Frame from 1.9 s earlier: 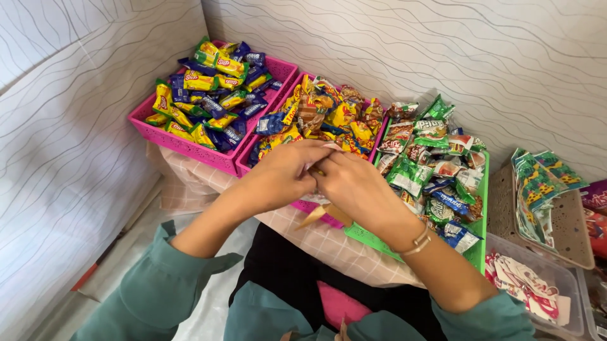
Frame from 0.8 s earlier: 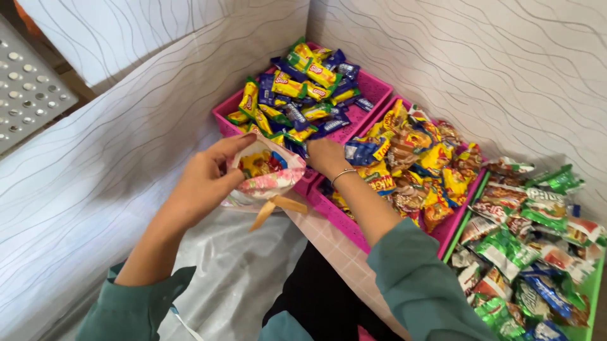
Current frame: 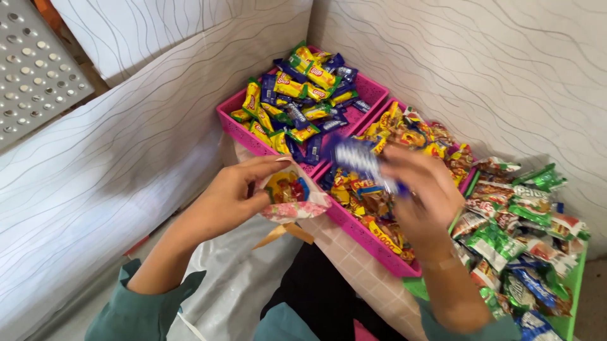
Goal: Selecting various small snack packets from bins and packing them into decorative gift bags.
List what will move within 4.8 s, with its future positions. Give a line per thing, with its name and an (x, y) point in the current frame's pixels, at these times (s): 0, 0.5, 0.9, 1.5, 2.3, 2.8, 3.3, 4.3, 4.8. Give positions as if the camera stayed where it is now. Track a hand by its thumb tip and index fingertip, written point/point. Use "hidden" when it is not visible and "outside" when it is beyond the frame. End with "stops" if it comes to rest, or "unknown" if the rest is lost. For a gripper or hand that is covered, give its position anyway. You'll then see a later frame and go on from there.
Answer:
pink and white gift bag with gold ribbon: (292, 198) (444, 303) outside outside outside outside outside outside outside
small dark blue snack packet: (362, 163) (462, 302) outside outside (582, 340) hidden hidden hidden hidden
left hand: (262, 200)/(289, 167) (411, 283)/(466, 259) outside (581, 323)/outside outside/(539, 327) outside outside/(541, 336) outside outside
right hand: (385, 179)/(378, 172) (485, 316)/(470, 297) outside outside outside outside outside outside outside

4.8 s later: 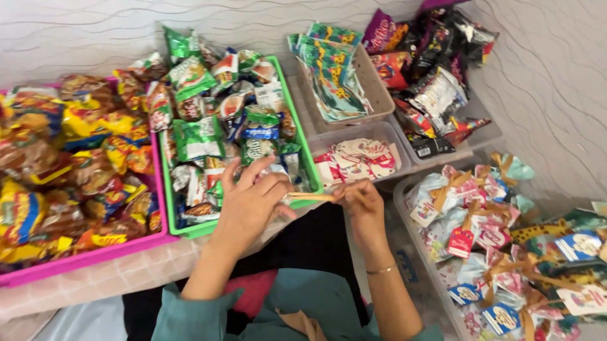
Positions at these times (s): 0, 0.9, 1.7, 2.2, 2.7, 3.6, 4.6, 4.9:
pink and white gift bag with gold ribbon: (269, 178) (272, 170) (272, 179) (273, 180) (273, 180) (275, 179) (271, 181) (261, 188)
pink and white gift tag: hidden hidden (373, 160) (351, 200) (328, 189) (318, 196) hidden hidden
left hand: (298, 211)/(289, 189) (293, 184)/(288, 181) (297, 198)/(294, 183) (288, 201)/(290, 187) (289, 201)/(290, 188) (296, 210)/(295, 185) (299, 199)/(299, 198) (271, 204)/(284, 200)
right hand: (346, 189)/(346, 191) (347, 149)/(349, 147) (382, 147)/(378, 136) (350, 177)/(352, 168) (337, 187)/(335, 170) (321, 192)/(310, 177) (291, 216)/(302, 203) (292, 207)/(294, 199)

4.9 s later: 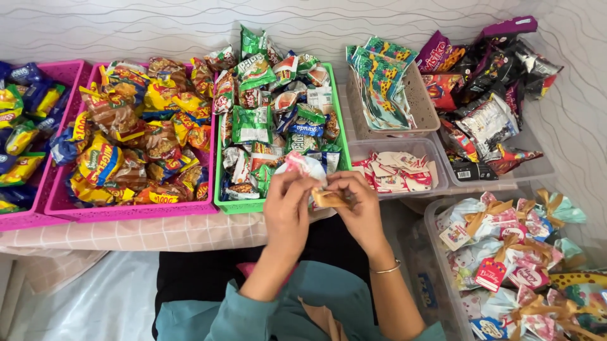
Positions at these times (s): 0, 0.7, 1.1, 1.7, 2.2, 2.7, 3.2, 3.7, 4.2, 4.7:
pink and white gift bag with gold ribbon: (303, 172) (294, 179) (289, 186) (285, 183) (289, 182) (290, 186) (284, 183) (287, 169) stops
pink and white gift tag: hidden (316, 211) (317, 216) (312, 217) (310, 221) (308, 222) (298, 221) (288, 207) (288, 213) (289, 215)
left hand: (309, 187)/(322, 185) (276, 199)/(288, 212) (300, 217)/(305, 218) (306, 213)/(302, 209) (299, 213)/(298, 210) (296, 217)/(296, 212) (289, 214)/(289, 213) (281, 190)/(283, 198) (285, 184)/(282, 185) (296, 193)/(284, 186)
right hand: (326, 196)/(329, 189) (330, 189)/(330, 194) (327, 192)/(327, 198) (318, 197)/(320, 203) (319, 215)/(322, 204) (319, 212)/(317, 219) (314, 202)/(310, 210) (326, 179)/(317, 176) (314, 182)/(314, 187) (301, 183)/(299, 178)

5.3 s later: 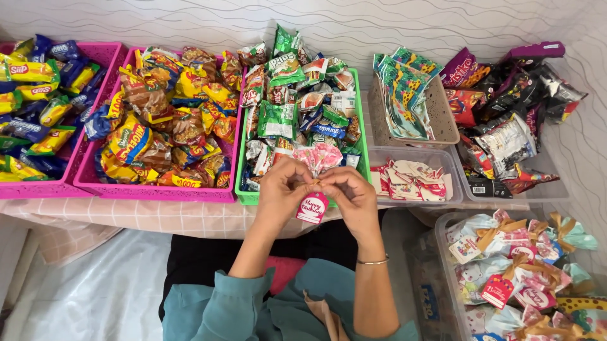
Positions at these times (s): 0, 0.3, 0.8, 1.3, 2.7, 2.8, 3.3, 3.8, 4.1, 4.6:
pink and white gift bag with gold ribbon: (316, 163) (310, 166) (307, 167) (310, 168) (328, 177) (354, 172) outside (602, 261) stops
pink and white gift tag: (312, 208) (314, 210) (312, 211) (311, 213) (321, 209) (344, 206) outside (596, 270) (598, 269) (604, 271)
left hand: (324, 186)/(312, 180) (319, 191)/(316, 197) (319, 188)/(315, 196) (316, 181)/(304, 182) (293, 172)/(288, 168) (290, 164)/(288, 163) (313, 167)/(315, 172) (317, 166)/(311, 176) (312, 171)/(307, 171) (327, 176)/(322, 175)
right hand: (323, 186)/(322, 179) (324, 175)/(322, 178) (319, 191)/(331, 175) (318, 192)/(321, 190) (325, 184)/(345, 163) (358, 181)/(386, 167) outside outside outside (537, 145)/(539, 145)

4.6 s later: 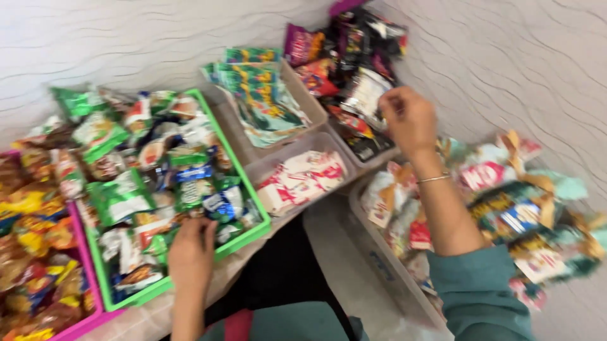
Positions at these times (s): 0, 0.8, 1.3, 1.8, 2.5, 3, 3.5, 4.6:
green giraffe-print gift bag: (260, 99) (260, 99) (254, 98) (257, 98) (270, 157) (243, 236) (212, 258) (228, 248)
left hand: (213, 225)/(208, 227) (214, 226)/(209, 230) (215, 226)/(210, 231) (214, 228)/(208, 232) (249, 220)/(228, 205) (232, 277)/(226, 272) (174, 300)/(178, 290) (207, 276)/(210, 238)
right hand: (382, 102)/(384, 101) (277, 129)/(277, 129) (267, 131)/(273, 137) (270, 127)/(272, 132) (298, 128)/(297, 139) (273, 214)/(258, 217) (226, 271)/(236, 244) (240, 281)/(230, 281)

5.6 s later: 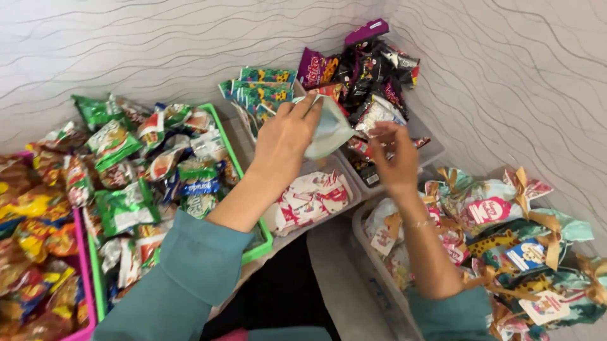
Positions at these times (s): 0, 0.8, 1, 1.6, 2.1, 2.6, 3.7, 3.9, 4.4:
green giraffe-print gift bag: (324, 128) (320, 130) (320, 127) (307, 148) (267, 201) (211, 249) (163, 185) (157, 172) (145, 210)
purple and black Twistko snack packet: (366, 33) (361, 34) (367, 37) (385, 76) (300, 178) (232, 268) (231, 214) (227, 207) (210, 216)
left hand: (306, 130)/(319, 103) (281, 130)/(315, 106) (278, 127)/(313, 105) (259, 146)/(299, 114) (236, 187)/(252, 166) (177, 252)/(221, 209) (175, 231)/(168, 203) (183, 234)/(156, 202) (166, 235)/(136, 199)
right hand: (372, 142)/(378, 123) (354, 44)/(360, 32) (362, 41)/(370, 37) (411, 99)/(453, 75) (346, 183)/(358, 149) (251, 274)/(235, 252) (228, 220)/(246, 218) (232, 208)/(235, 208) (225, 214)/(221, 196)

